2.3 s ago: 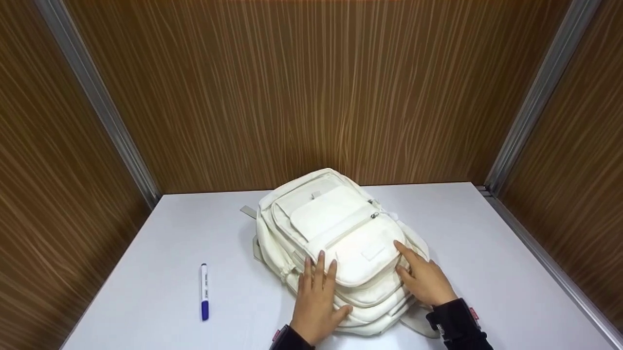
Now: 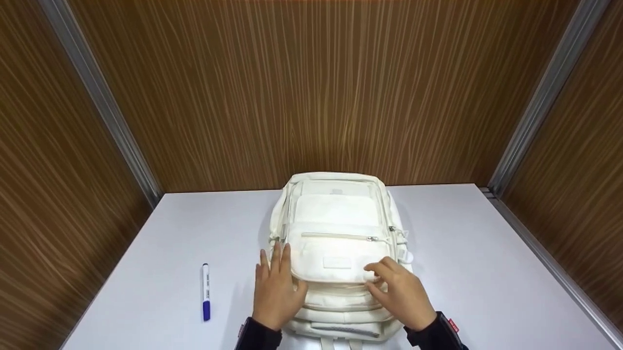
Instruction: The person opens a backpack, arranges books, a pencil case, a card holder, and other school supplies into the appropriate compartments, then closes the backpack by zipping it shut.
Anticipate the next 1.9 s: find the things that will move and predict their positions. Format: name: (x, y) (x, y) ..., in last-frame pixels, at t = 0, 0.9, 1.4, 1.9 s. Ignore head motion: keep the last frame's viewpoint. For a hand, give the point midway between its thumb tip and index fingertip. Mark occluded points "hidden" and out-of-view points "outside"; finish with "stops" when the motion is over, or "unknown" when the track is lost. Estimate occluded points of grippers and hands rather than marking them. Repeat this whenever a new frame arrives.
white marker with blue cap: (205, 292) (206, 283) (211, 281) (222, 283)

